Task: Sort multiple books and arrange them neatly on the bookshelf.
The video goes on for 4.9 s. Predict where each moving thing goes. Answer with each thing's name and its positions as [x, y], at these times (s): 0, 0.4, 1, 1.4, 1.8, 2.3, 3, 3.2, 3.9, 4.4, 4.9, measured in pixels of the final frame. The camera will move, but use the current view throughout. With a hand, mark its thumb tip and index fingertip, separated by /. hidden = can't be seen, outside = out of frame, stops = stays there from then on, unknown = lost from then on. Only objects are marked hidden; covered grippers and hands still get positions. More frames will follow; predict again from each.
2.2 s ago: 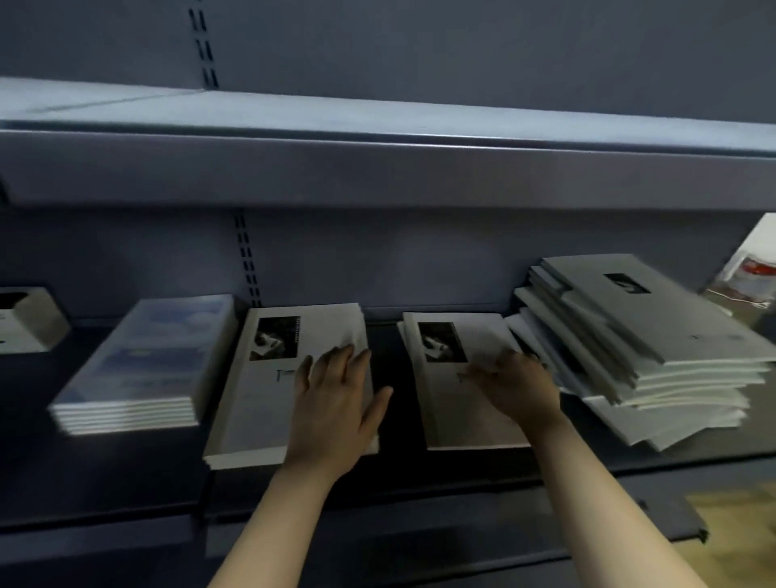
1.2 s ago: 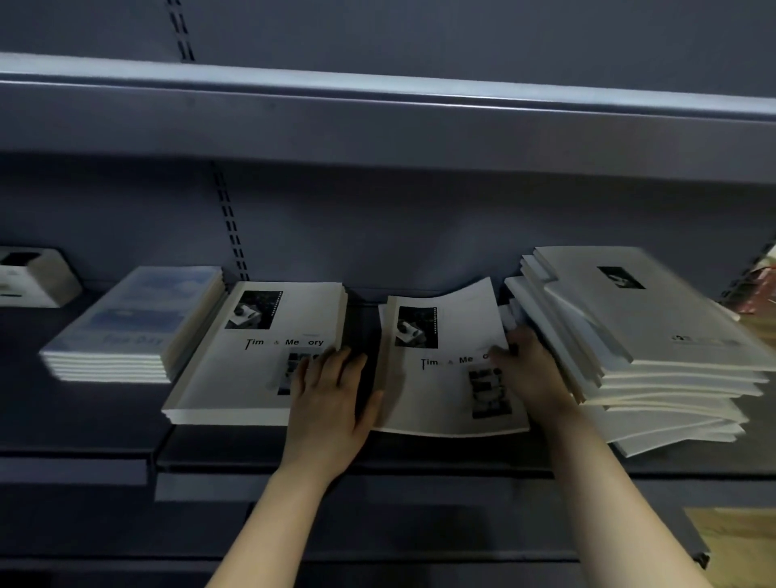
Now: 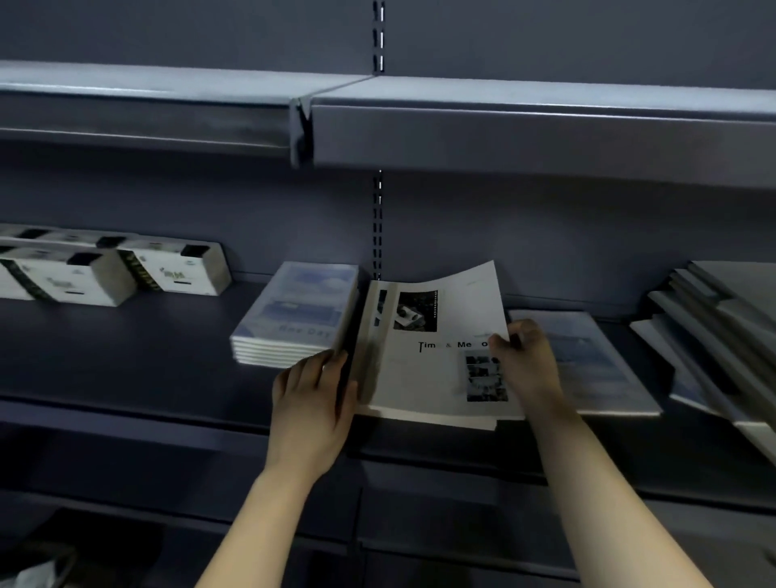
white Time & Memory notebook with beige spine: [443, 347] [427, 346] stops
small blue Moment notebook: [582, 360] [582, 360] [582, 360] [582, 360] [582, 360] [582, 360] [582, 360] [582, 360] [594, 361] [579, 325] [381, 297]
left hand: [349, 381]/[340, 362] [336, 381]/[332, 365] [331, 383]/[330, 369] [330, 386]/[330, 371] [329, 388]/[330, 373] [329, 388]/[329, 375] [409, 366]/[402, 350] [477, 373]/[464, 357] [536, 386]/[516, 370] [480, 371]/[468, 349] [295, 361]/[292, 355]
right hand: [493, 335]/[497, 334] [473, 335]/[475, 342] [470, 342]/[471, 351] [471, 336]/[471, 346] [469, 335]/[474, 345] [463, 341]/[480, 338] [559, 352]/[557, 365] [587, 361]/[611, 378] [594, 394]/[611, 385] [616, 322]/[612, 327] [424, 293]/[422, 299]

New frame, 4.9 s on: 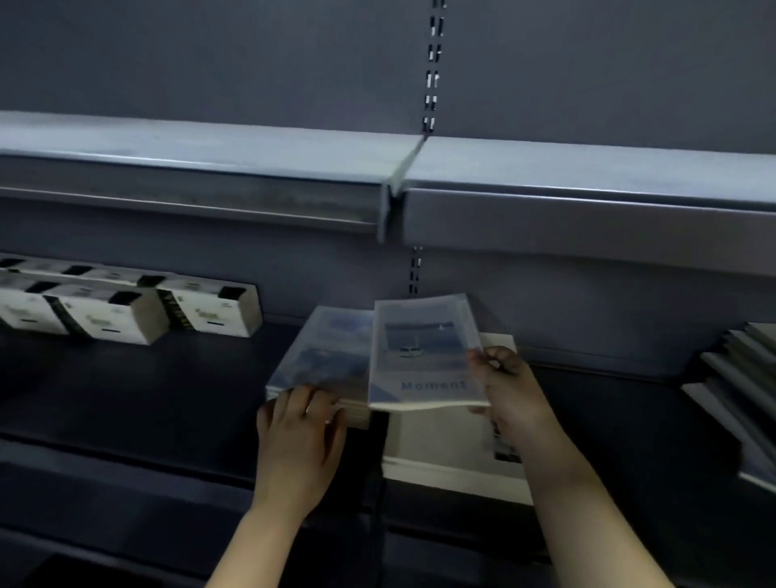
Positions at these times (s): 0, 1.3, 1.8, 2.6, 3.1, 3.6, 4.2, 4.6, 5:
small blue Moment notebook: [426, 353] [348, 347] [352, 346] [351, 346] [336, 337] stops
white Time & Memory notebook with beige spine: [765, 335] [765, 335] [765, 335] [765, 335] [765, 335] [765, 335] [765, 335] outside outside
left hand: [337, 420]/[331, 411] [253, 418]/[253, 417] [254, 418]/[254, 414] [233, 403]/[240, 384] [395, 385]/[388, 366] [774, 442]/[711, 406] outside outside outside
right hand: [470, 349]/[467, 356] [369, 353]/[381, 374] [367, 350]/[385, 362] [368, 347]/[392, 369] [498, 361]/[500, 373] outside outside outside outside

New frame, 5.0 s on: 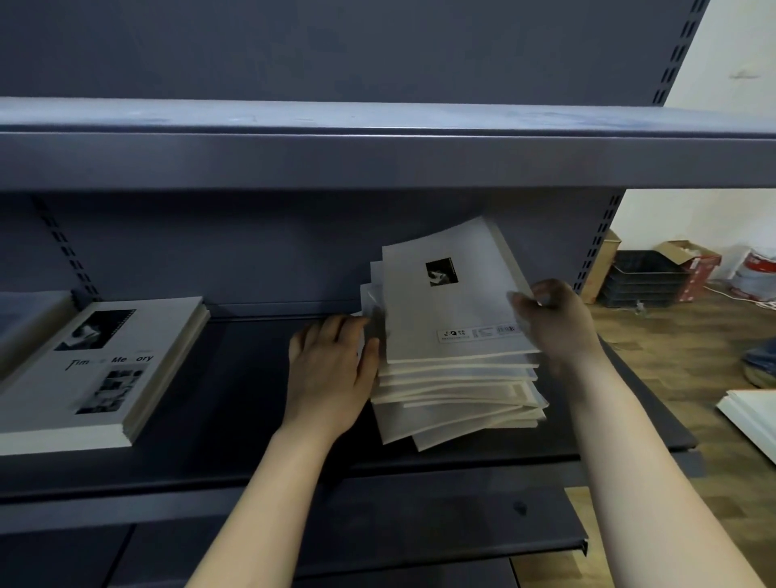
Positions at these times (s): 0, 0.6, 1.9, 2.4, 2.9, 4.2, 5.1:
white Time & Memory notebook with beige spine: [451, 296] [334, 298] [219, 344] [139, 360] [102, 364] [98, 359] [95, 359]
left hand: [373, 339]/[365, 318] [345, 380]/[339, 322] [179, 392]/[169, 362] outside outside outside outside/[3, 364]
right hand: [512, 288]/[523, 292] [388, 285]/[394, 273] [282, 342]/[285, 325] [184, 345]/[177, 343] [144, 341]/[145, 346] [145, 344]/[157, 348] [182, 319]/[189, 325]

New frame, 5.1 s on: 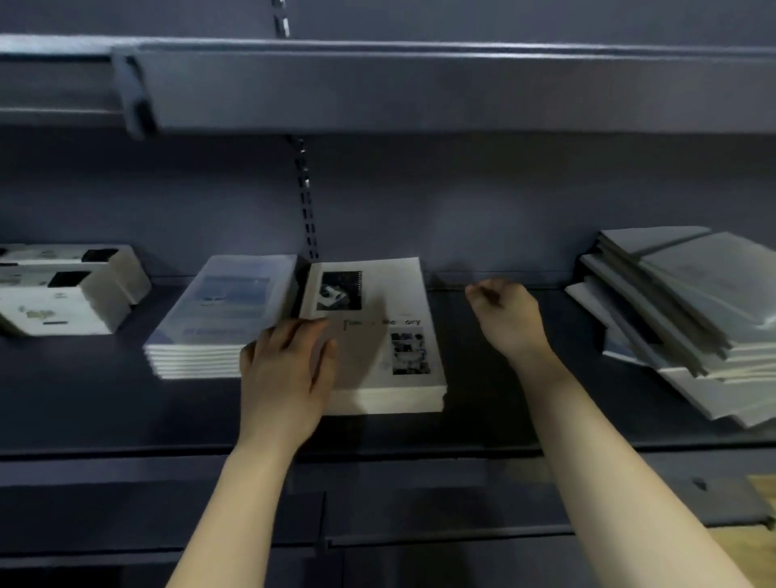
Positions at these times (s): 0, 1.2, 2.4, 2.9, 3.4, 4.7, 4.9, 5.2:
small notebook with yellow and blue starry cover: [727, 273] [701, 275] [639, 246] [557, 276] [376, 308] [253, 298] stops
left hand: [327, 343]/[325, 327] [691, 320]/[668, 301] [672, 291]/[676, 292] [570, 314]/[543, 284] [269, 368]/[261, 364] [165, 370]/[132, 360] stops
right hand: [472, 286]/[468, 293] outside [713, 250]/[703, 251] [620, 257]/[608, 252] [412, 276]/[403, 279] [267, 287]/[271, 294] [270, 293]/[275, 296] [268, 287]/[269, 301]

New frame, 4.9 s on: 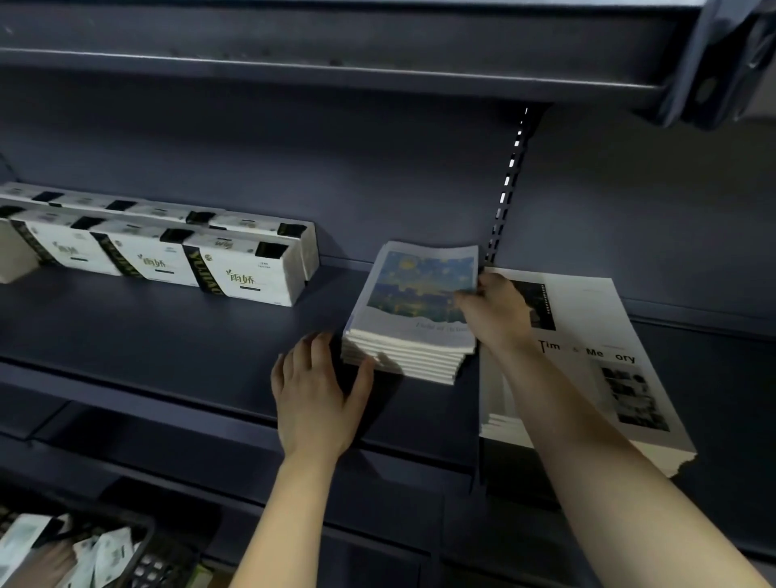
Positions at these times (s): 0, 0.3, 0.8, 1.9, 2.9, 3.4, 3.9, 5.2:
small notebook with yellow and blue starry cover: [418, 293] [418, 291] [415, 289] [403, 281] stops
left hand: [364, 360]/[329, 341] [363, 360]/[329, 342] [365, 360]/[330, 341] [579, 380]/[530, 332] outside outside outside outside
right hand: [460, 295]/[461, 297] [460, 288]/[461, 303] [458, 286]/[459, 296] [721, 325]/[710, 316] outside outside outside outside

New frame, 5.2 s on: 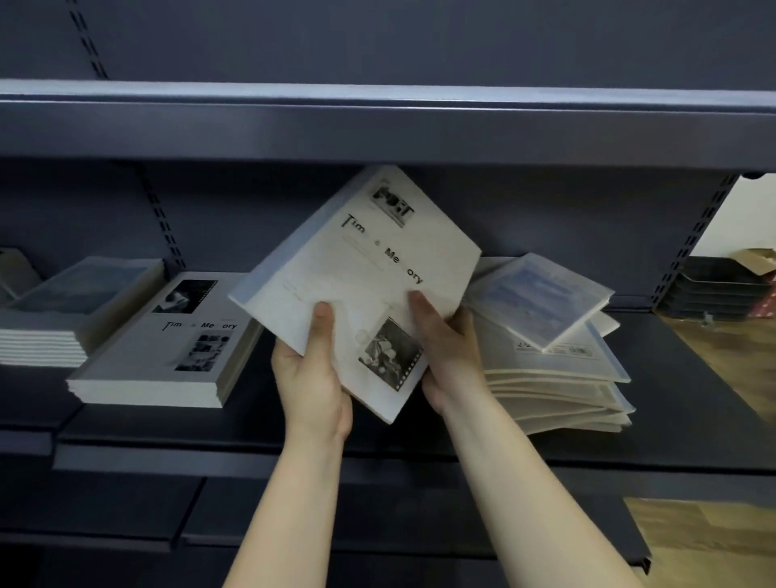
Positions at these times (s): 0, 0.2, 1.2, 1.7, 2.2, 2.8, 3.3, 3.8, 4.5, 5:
white Time & Memory notebook with blue spine: [364, 285] [364, 293] [250, 331] [190, 332] [183, 319] stops
left hand: [326, 306]/[319, 281] [335, 325]/[299, 290] [107, 368]/[122, 359] [52, 382]/[76, 369] [45, 378]/[78, 364] [51, 380]/[77, 370] [29, 373]/[60, 354] [140, 340]/[160, 324] [380, 343]/[386, 322] [417, 348]/[419, 326]
right hand: [407, 297]/[419, 296] [404, 307]/[427, 284] [282, 322]/[278, 302] [229, 337]/[225, 323] [224, 319]/[226, 314] [227, 318]/[242, 306] [228, 317]/[249, 303] [295, 305]/[300, 295] [523, 300]/[528, 317] [558, 292]/[598, 314]

